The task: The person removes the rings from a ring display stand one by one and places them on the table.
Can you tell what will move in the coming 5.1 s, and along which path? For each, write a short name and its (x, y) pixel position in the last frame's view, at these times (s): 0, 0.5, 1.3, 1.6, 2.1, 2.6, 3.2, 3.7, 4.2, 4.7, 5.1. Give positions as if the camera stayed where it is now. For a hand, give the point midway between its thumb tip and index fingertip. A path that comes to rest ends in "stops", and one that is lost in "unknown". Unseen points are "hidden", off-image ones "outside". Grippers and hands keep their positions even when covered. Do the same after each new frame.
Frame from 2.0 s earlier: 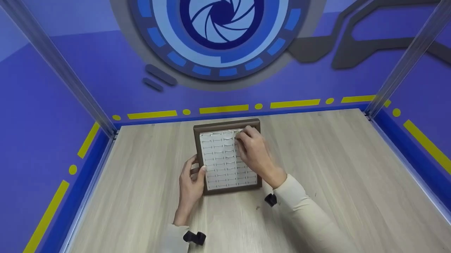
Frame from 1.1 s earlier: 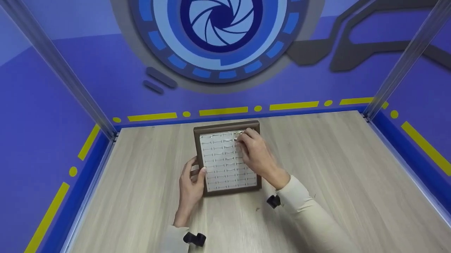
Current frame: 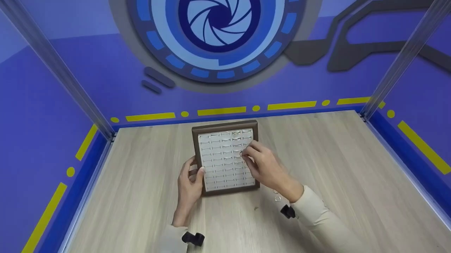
dark metal ring: (242, 154) (251, 162) (269, 176) (273, 183) (280, 192) (284, 197) stops
right hand: (245, 159) (254, 169) (273, 182) (277, 189) (284, 198) (287, 200) (288, 202) (287, 198) (277, 182) (260, 167) (249, 153)

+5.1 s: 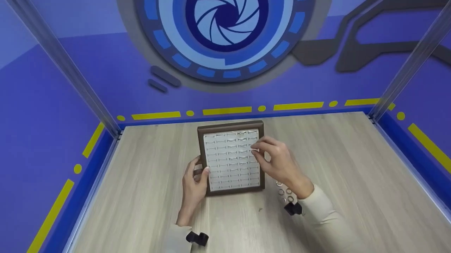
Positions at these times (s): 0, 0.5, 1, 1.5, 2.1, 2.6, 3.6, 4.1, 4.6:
shiny gold ring: (241, 134) (241, 134) (241, 133) (241, 133) (241, 136) (244, 141) (269, 164) (280, 174) (291, 186)
right hand: (254, 154) (248, 143) (244, 137) (245, 137) (246, 140) (248, 145) (274, 169) (286, 180) (296, 192)

